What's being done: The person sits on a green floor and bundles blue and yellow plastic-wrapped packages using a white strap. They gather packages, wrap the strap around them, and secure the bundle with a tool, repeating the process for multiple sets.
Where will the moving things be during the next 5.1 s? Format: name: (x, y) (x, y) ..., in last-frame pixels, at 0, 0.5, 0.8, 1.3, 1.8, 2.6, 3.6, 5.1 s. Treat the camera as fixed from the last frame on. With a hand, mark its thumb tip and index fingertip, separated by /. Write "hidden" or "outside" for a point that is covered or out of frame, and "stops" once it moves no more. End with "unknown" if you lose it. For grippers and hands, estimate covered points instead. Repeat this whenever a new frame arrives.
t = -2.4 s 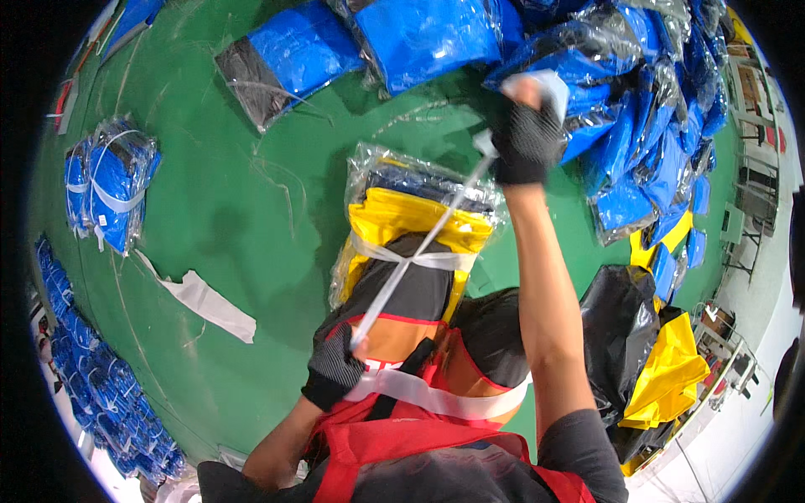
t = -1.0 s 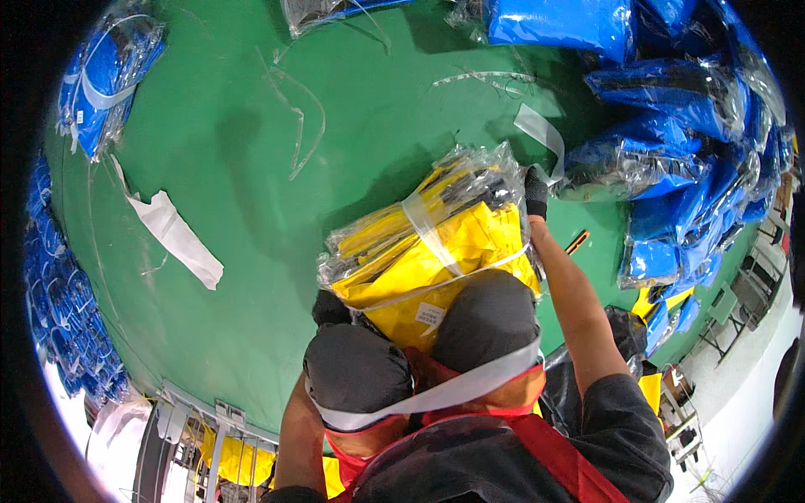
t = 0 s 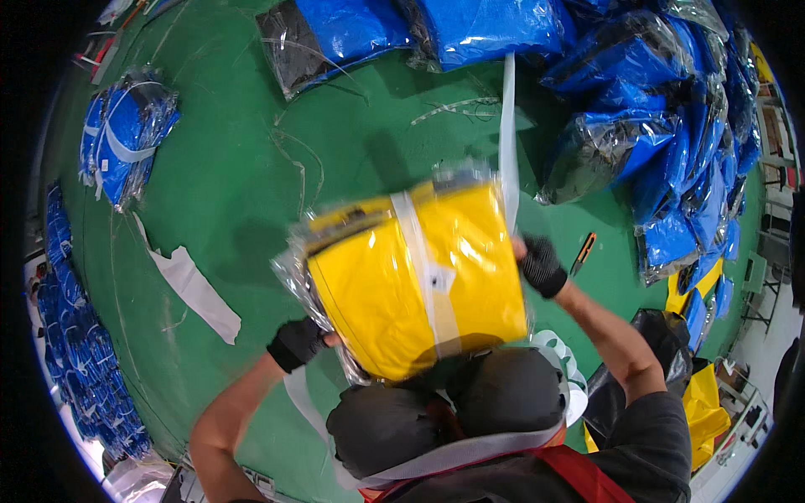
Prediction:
long white strap: (447, 453) (447, 453) (408, 297) (410, 338) (369, 216) (392, 219) (399, 215) (347, 342)
left hand: (336, 340)/(318, 339) (335, 367)/(329, 363) (319, 389)/(314, 382) (277, 429)/(294, 430) (396, 251)/(386, 236) (381, 247)/(369, 244) (366, 270)/(363, 266) (348, 343)/(353, 354)
right hand: (511, 242)/(506, 251) (501, 292)/(500, 301) (503, 282)/(511, 296) (536, 287)/(532, 321) (354, 222)/(359, 221) (406, 238)/(412, 234) (411, 236)/(414, 229) (333, 344)/(352, 332)

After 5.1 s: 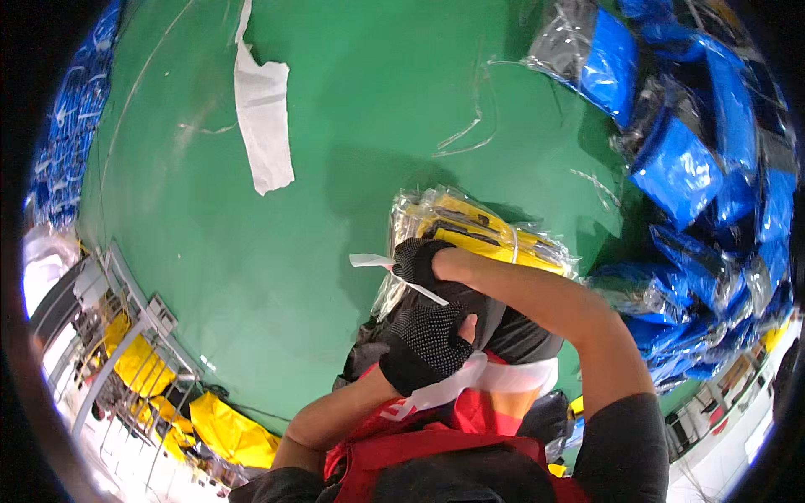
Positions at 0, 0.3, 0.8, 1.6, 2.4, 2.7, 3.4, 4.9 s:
long white strap: (421, 292) (402, 282) (460, 230) (468, 238) (485, 241) (419, 266) (393, 312) (414, 313)
left hand: (471, 317)/(457, 323) (471, 292)/(453, 293) (386, 251)/(398, 273) (388, 264)/(399, 264) (380, 253)/(392, 270) (388, 274)/(393, 266) (353, 330)/(346, 331) (380, 264)/(381, 261)
right hand: (384, 273)/(400, 270) (387, 276)/(387, 273) (415, 263)/(408, 251) (443, 273)/(436, 251) (416, 241)/(417, 231) (358, 272)/(376, 262) (406, 283)/(411, 275) (416, 274)/(416, 262)

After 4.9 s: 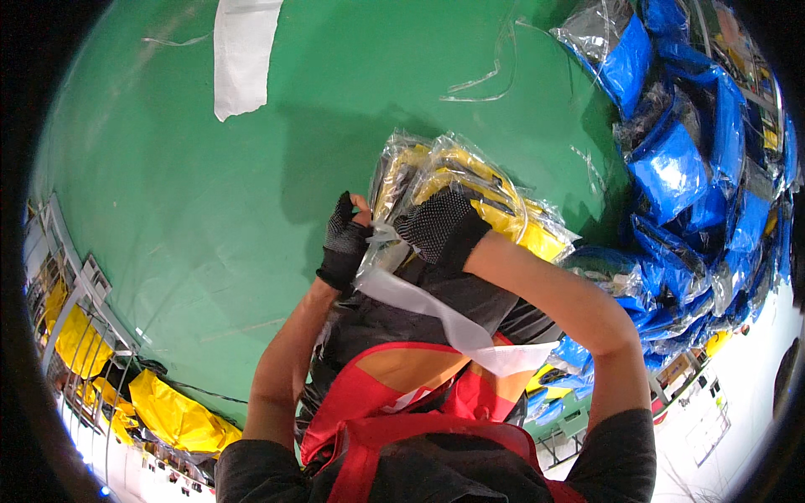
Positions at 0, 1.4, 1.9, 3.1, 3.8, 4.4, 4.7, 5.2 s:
bundle of yellow plastic-wrapped packages: (463, 207) (449, 214) (468, 226) (546, 199) (529, 197) stops
long white strap: (390, 277) (345, 219) (345, 219) (485, 115) (438, 114) (458, 168) (458, 175) (456, 161)
orange and black snips: hidden (538, 308) (538, 308) (538, 308) (533, 298) (548, 258) (509, 258) (543, 217)
left hand: (361, 215)/(362, 212) (390, 119)/(407, 113) (406, 123)/(413, 118) (566, 215)/(560, 203) (458, 156)/(480, 117) (458, 169)/(470, 151) (471, 179)/(468, 173) (469, 146)/(459, 160)
right hand: (408, 230)/(407, 216) (574, 247)/(556, 216) (550, 294)/(547, 266) (559, 236)/(574, 227) (528, 295)/(526, 298) (553, 285)/(554, 277) (519, 284)/(525, 271) (551, 201)/(560, 202)

